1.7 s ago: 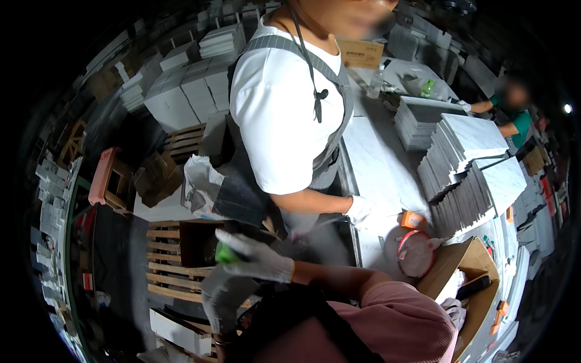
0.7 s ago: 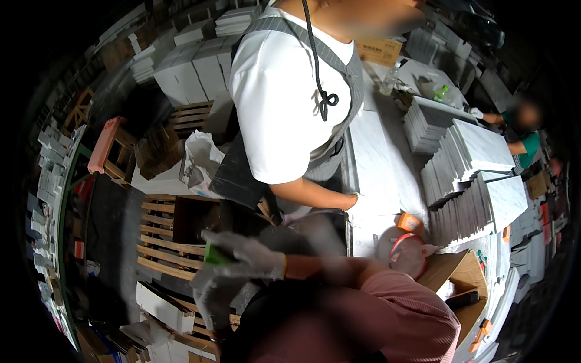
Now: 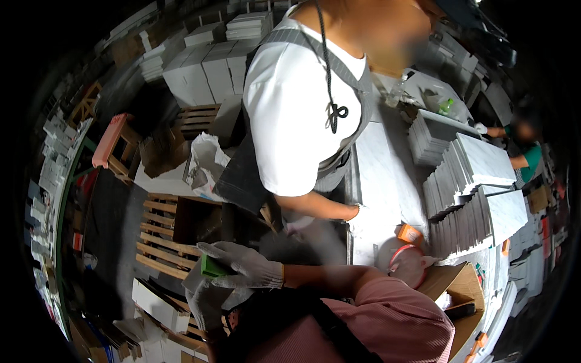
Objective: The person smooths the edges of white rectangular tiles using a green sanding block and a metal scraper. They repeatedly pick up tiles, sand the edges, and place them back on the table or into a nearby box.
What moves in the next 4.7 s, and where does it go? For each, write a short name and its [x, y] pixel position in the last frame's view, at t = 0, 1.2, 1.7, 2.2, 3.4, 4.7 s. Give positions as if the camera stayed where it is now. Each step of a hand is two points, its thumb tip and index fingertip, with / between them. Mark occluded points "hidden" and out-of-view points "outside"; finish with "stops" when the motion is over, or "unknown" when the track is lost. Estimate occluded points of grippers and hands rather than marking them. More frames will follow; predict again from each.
white rectangular tile: [203, 280] [217, 264] [203, 258] [180, 247] [180, 261] [158, 337]
green sanding block: [214, 267] [241, 233] [216, 238] [214, 224] [211, 118] [203, 134]
left hand: [205, 281]/[204, 266] [211, 263]/[208, 247] [200, 261]/[199, 247] [181, 249]/[181, 243] [176, 249]/[183, 244] [153, 343]/[150, 335]
right hand: [218, 284]/[201, 244] [231, 233]/[225, 199] [212, 245]/[209, 207] [201, 229]/[208, 197] [202, 112]/[182, 75] [187, 134]/[184, 133]

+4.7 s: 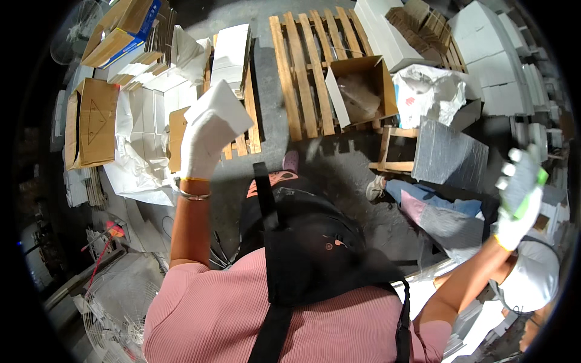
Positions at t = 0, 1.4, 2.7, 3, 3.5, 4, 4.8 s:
white rectangular tile: [221, 114] outside outside outside hidden outside outside
green sanding block: [529, 189] outside hidden outside hidden outside hidden
left hand: [208, 114]/[213, 100] outside outside outside unknown
right hand: [535, 178]/[524, 146] outside unknown

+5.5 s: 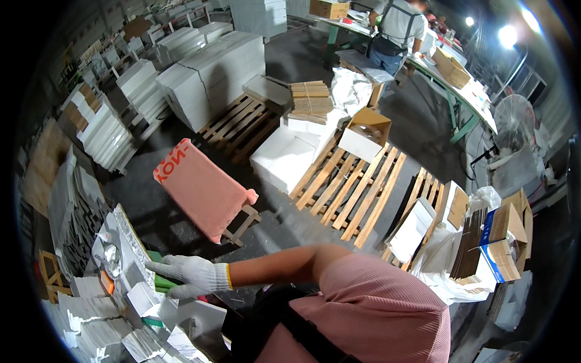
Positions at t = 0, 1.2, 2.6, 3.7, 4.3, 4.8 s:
white rectangular tile: [202, 323] [186, 330] [216, 318] [220, 314] [220, 322] [224, 319]
green sanding block: [164, 282] [177, 278] [201, 288] [190, 292] [205, 303] [192, 267]
left hand: [189, 302]/[185, 293] [183, 330]/[176, 321] [214, 320]/[206, 312] [214, 321]/[206, 312] [215, 320]/[206, 313] [220, 322]/[215, 313]
right hand: [179, 304]/[151, 270] [169, 273]/[153, 275] [201, 297]/[180, 290] [196, 302]/[171, 296] [211, 306]/[178, 303] [182, 269]/[173, 273]

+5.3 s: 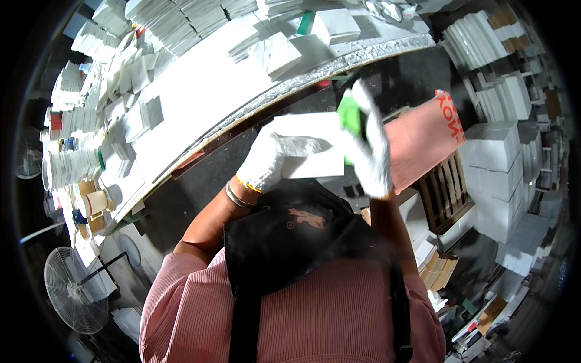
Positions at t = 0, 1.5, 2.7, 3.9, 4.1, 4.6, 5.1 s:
white rectangular tile: [310, 144] [224, 76] [242, 56] [244, 50] [247, 62] [242, 59] [249, 62]
green sanding block: [350, 123] [270, 39] [273, 35] stops
left hand: [307, 137]/[316, 125] [213, 72]/[228, 66] [186, 54]/[229, 46] [232, 57]/[244, 49] [237, 60]/[250, 57] [232, 56]/[246, 52] [245, 62]/[251, 49]
right hand: [336, 130]/[356, 91] [262, 38]/[269, 16] [263, 47]/[260, 47] [276, 57]/[273, 62] [294, 37]/[293, 44] [296, 66]/[294, 59] [235, 38]/[241, 18]

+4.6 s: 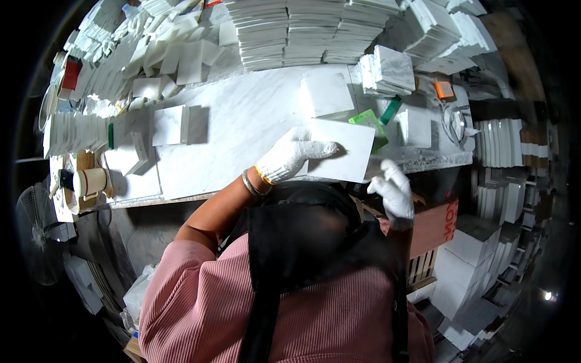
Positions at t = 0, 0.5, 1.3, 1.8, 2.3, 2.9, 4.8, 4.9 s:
white rectangular tile: [339, 151] [345, 161] [354, 162] [393, 156] [403, 146] [438, 128] [432, 117] [432, 117]
left hand: [335, 148]/[342, 139] [345, 164]/[350, 142] [354, 158]/[358, 150] [340, 154]/[345, 149] [400, 152]/[399, 147] [437, 129]/[434, 121] [433, 118]/[427, 113] [433, 118]/[428, 113]
right hand: [376, 177]/[373, 160] [348, 132]/[363, 109] [380, 160]/[375, 149] [418, 166]/[415, 158] [423, 162]/[418, 152] [462, 146]/[466, 141] [448, 136]/[445, 127] [448, 137]/[444, 128]

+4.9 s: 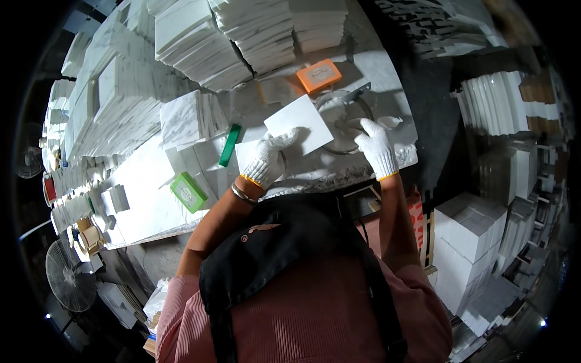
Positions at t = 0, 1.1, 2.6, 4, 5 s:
thin metal scraper: [355, 128] [346, 130] [356, 127] [341, 111] [354, 120]
left hand: [291, 132]/[296, 121] [304, 130]/[310, 120] [299, 130]/[305, 120] [305, 134]/[310, 124] [303, 137]/[308, 126]
right hand: [358, 135]/[354, 123] [360, 136]/[359, 124] [361, 130]/[358, 119] [356, 120]/[354, 110] [362, 128]/[361, 121]

